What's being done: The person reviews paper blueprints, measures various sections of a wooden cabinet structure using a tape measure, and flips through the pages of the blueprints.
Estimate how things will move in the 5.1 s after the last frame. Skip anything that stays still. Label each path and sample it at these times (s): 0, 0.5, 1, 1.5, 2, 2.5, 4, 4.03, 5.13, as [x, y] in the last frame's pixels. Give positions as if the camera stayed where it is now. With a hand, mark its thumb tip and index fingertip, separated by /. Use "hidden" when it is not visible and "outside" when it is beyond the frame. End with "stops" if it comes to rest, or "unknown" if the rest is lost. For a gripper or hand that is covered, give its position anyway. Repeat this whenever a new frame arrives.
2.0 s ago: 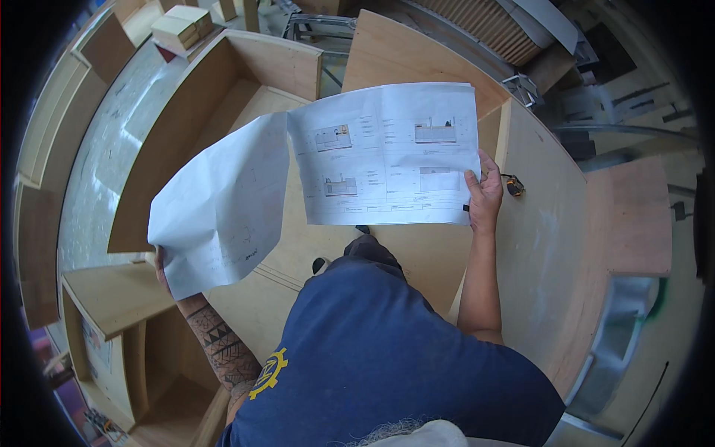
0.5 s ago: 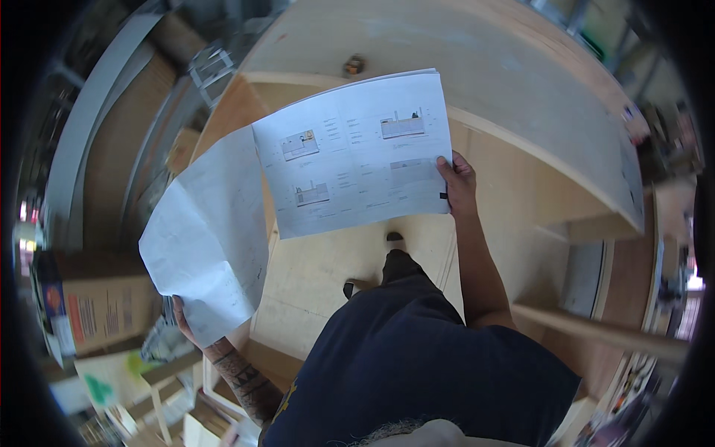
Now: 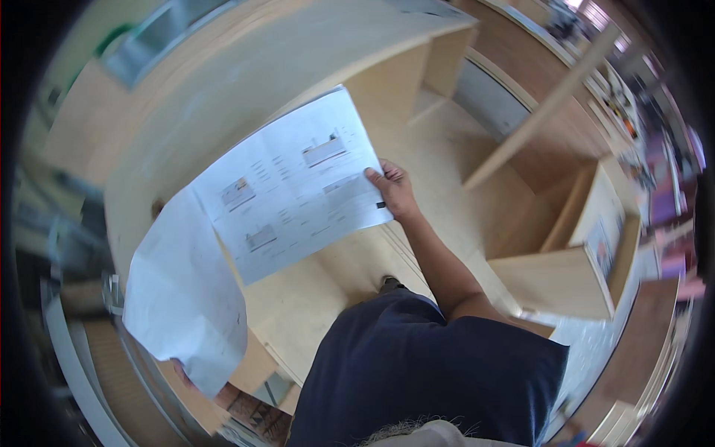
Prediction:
stapled white paper blueprints: [246, 218] [238, 253] [228, 223] [224, 221] [222, 214] [220, 207] [213, 187] [213, 187] [213, 181]
left hand: [173, 352]/[172, 337] [139, 338]/[143, 318] [128, 279]/[137, 262] [127, 270]/[138, 257] [129, 262]/[140, 251] [132, 257]/[142, 245] [135, 244]/[148, 233] [135, 243]/[148, 233] [136, 234]/[150, 224]
right hand: [366, 168]/[361, 164] [404, 227]/[399, 218] [384, 239]/[384, 232] [379, 246]/[379, 238] [375, 246]/[376, 237] [371, 236]/[372, 228] [363, 196]/[364, 193] [362, 195]/[363, 192] [359, 186]/[359, 183]

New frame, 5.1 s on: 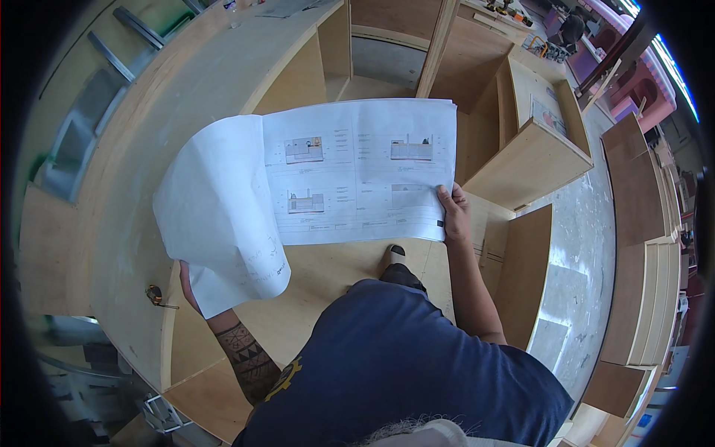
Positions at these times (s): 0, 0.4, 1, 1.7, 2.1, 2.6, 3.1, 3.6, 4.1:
stapled white paper blueprints: [299, 181] [298, 178] [294, 175] [289, 171] [289, 174] [288, 165] [287, 164] [281, 161] [276, 160]
right hand: [442, 184]/[436, 180] [441, 182]/[436, 177] [438, 175]/[433, 171] [428, 159]/[423, 156] [429, 159]/[425, 156] [431, 157]/[426, 155] [430, 155]/[425, 152] [424, 143]/[420, 143] [418, 133]/[414, 133]

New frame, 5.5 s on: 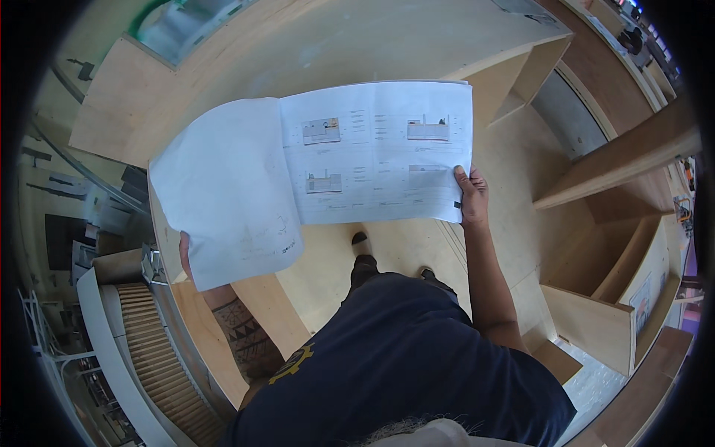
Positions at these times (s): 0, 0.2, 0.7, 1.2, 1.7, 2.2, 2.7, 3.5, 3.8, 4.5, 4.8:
stapled white paper blueprints: [313, 164] [321, 160] [341, 125] [339, 129] [343, 129] [339, 120] [338, 121] [338, 119] [337, 118] stops
left hand: [183, 233]/[196, 213] [185, 206]/[201, 187] [222, 127]/[231, 126] [219, 138]/[227, 140] [205, 115]/[207, 110] [399, 187]/[403, 159] [390, 183]/[401, 163] [387, 177]/[399, 159] [389, 173]/[398, 158] [388, 166]/[389, 161] [387, 164]/[388, 158]
right hand: [458, 163]/[453, 158] [461, 168]/[457, 163] [458, 183]/[462, 177] [465, 197]/[471, 187] [462, 190]/[464, 182] [455, 190]/[456, 184] [470, 191]/[473, 187] [478, 191]/[475, 191] [486, 184]/[484, 185] [487, 186]/[483, 182] [485, 182]/[481, 178]

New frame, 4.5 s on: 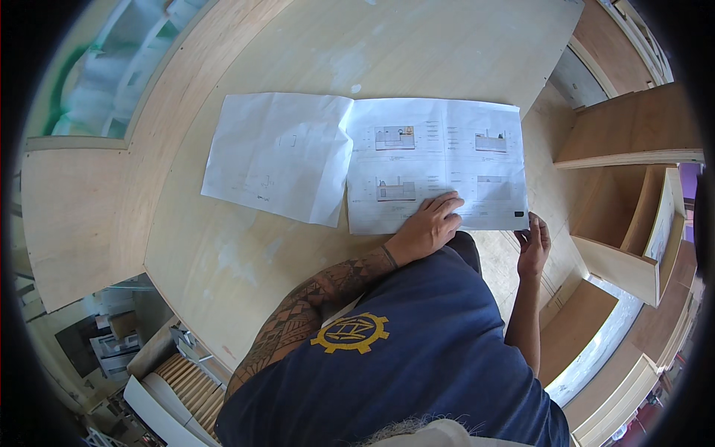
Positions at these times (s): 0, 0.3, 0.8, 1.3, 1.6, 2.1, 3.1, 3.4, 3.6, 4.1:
left hand: [456, 226]/[456, 220] [455, 223]/[454, 217] [456, 228]/[457, 218] [456, 223]/[453, 219] [455, 222]/[452, 218] [455, 220]/[452, 216] [229, 169]/[232, 164] [226, 169]/[226, 164] [225, 166]/[225, 162] [233, 160]/[226, 158]
right hand: [536, 218]/[531, 213] [536, 216]/[529, 210] [533, 215]/[529, 209] [536, 214]/[528, 208] [534, 215]/[527, 208] [525, 211]/[526, 204] [517, 208]/[511, 207] [517, 209]/[513, 211] [518, 211]/[512, 212] [517, 218]/[513, 219]

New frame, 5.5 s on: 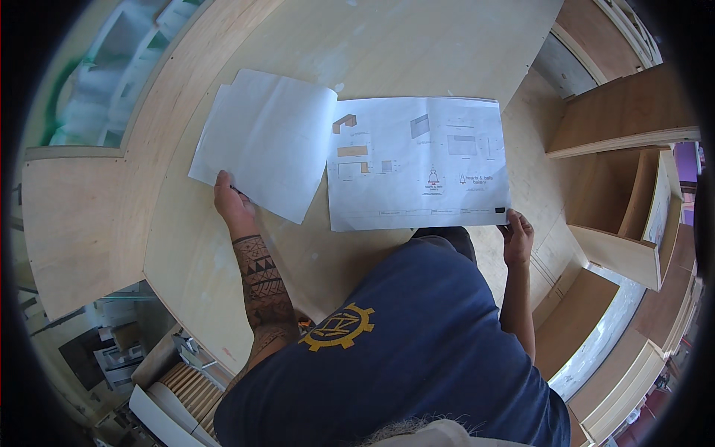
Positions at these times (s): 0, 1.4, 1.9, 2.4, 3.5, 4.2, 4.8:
stapled white paper blueprints: [349, 158] [363, 157] [355, 154] [343, 157] [350, 159] stops
left hand: [223, 169]/[227, 165] [446, 193]/[446, 184] [224, 146]/[229, 144] [202, 164]/[210, 159] [448, 232]/[456, 204] [460, 226]/[468, 201] [445, 216]/[447, 205]
right hand: [513, 209]/[507, 210] [491, 205]/[491, 220] [494, 212]/[490, 216] [495, 213]/[490, 217] [495, 214]/[491, 215] [505, 209]/[490, 207] [496, 212]/[499, 202]

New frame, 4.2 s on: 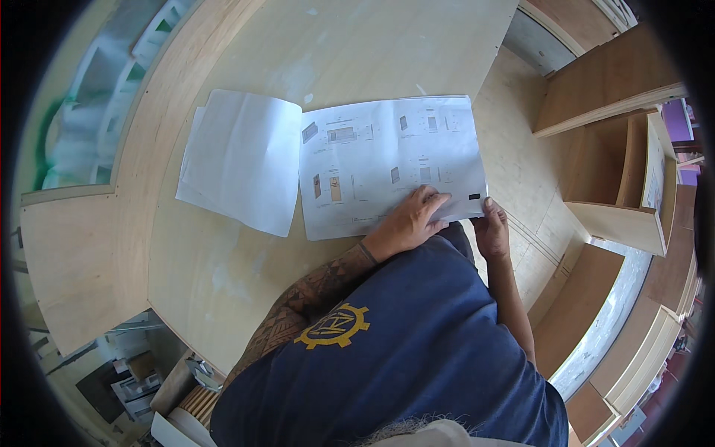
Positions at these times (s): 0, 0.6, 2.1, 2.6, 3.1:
stapled white paper blueprints: [324, 165] [325, 164] [326, 150] [327, 161] [327, 161]
left hand: [445, 220]/[450, 193] [429, 212]/[430, 200] outside/[188, 440] unknown
right hand: [490, 197]/[474, 196] [483, 201]/[484, 190] [481, 148]/[475, 145] [476, 112]/[470, 112] [469, 131]/[466, 133]

